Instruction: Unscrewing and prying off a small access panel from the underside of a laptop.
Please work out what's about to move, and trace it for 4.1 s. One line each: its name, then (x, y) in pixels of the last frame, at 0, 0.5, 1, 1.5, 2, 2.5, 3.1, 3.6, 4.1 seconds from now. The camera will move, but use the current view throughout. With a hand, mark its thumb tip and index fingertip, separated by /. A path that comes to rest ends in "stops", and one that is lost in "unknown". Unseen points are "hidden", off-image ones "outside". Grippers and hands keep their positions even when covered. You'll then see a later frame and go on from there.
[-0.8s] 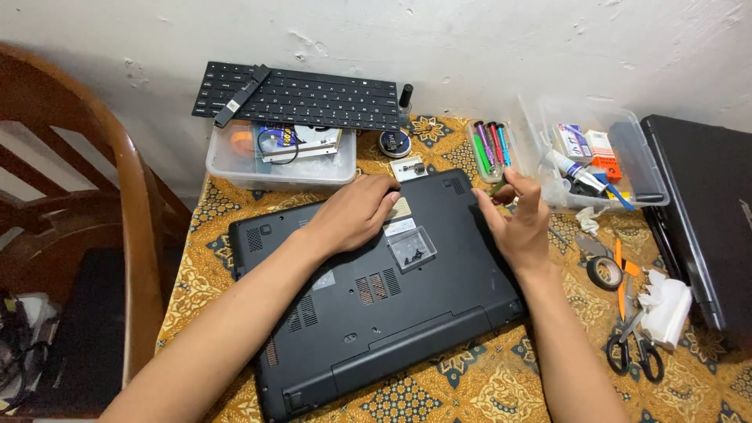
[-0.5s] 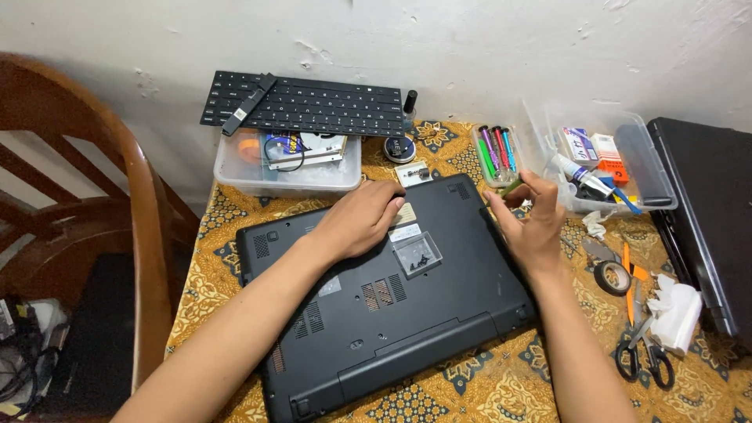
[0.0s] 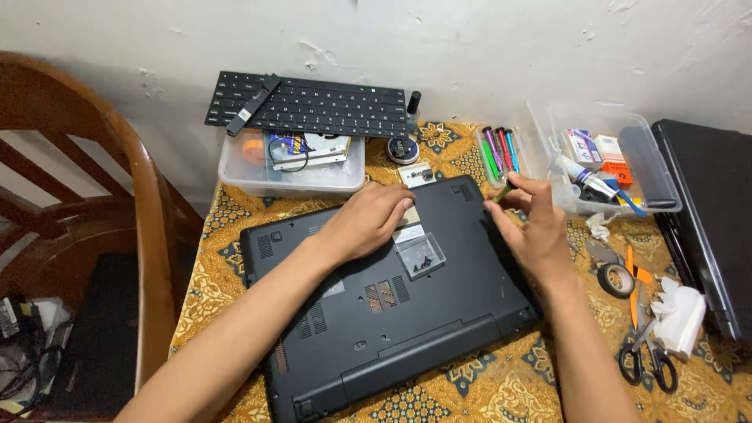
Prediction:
green precision screwdriver: (503, 193) (508, 194) (536, 193) (557, 193) (584, 194) (563, 228) (556, 259) (559, 140) (490, 146)
tiny black screw: hidden hidden hidden hidden hidden (446, 223) (468, 245) (503, 164) hidden
left hand: (410, 203)/(416, 201) (412, 205)/(416, 205) (430, 261)/(429, 254) (431, 262)/(421, 250) (448, 231)/(450, 238) (440, 226)/(448, 220) (459, 242)/(466, 242) (501, 168)/(501, 170) (467, 177)/(470, 172)
right hand: (489, 204)/(510, 177) (499, 210)/(522, 182) (515, 208)/(559, 182) (535, 205)/(587, 183) (555, 202)/(626, 181) (530, 236)/(616, 212) (514, 256)/(624, 262) (531, 157)/(605, 118) (486, 162)/(503, 127)

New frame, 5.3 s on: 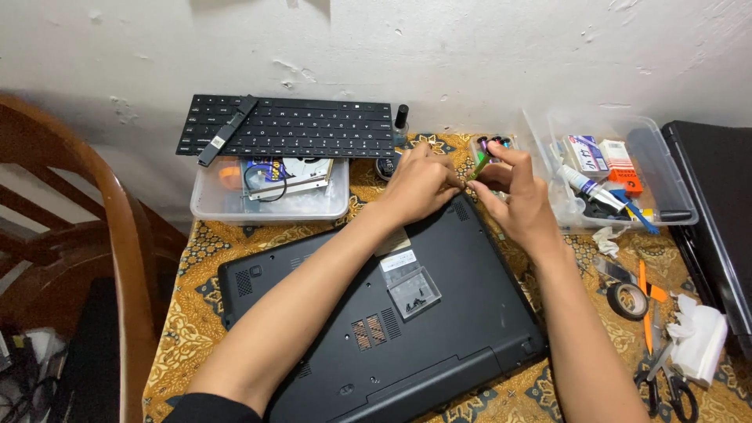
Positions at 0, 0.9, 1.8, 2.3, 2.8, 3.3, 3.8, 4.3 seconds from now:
green precision screwdriver: (481, 166) (479, 165) (482, 170) (486, 170) (491, 165) (481, 177) (479, 170) (519, 157)
left hand: (453, 191)/(459, 187) (370, 263)/(401, 258) (373, 279)/(391, 270) (372, 275)/(387, 261) (379, 281)/(392, 272) (420, 295)/(421, 290) (293, 263)/(296, 252) (219, 262)/(227, 255)
right hand: (476, 185)/(492, 147) (465, 184)/(488, 146) (468, 181)/(491, 150) (466, 174)/(499, 147) (472, 174)/(506, 150) (458, 186)/(490, 153) (462, 181)/(485, 149) (490, 165)/(501, 162)

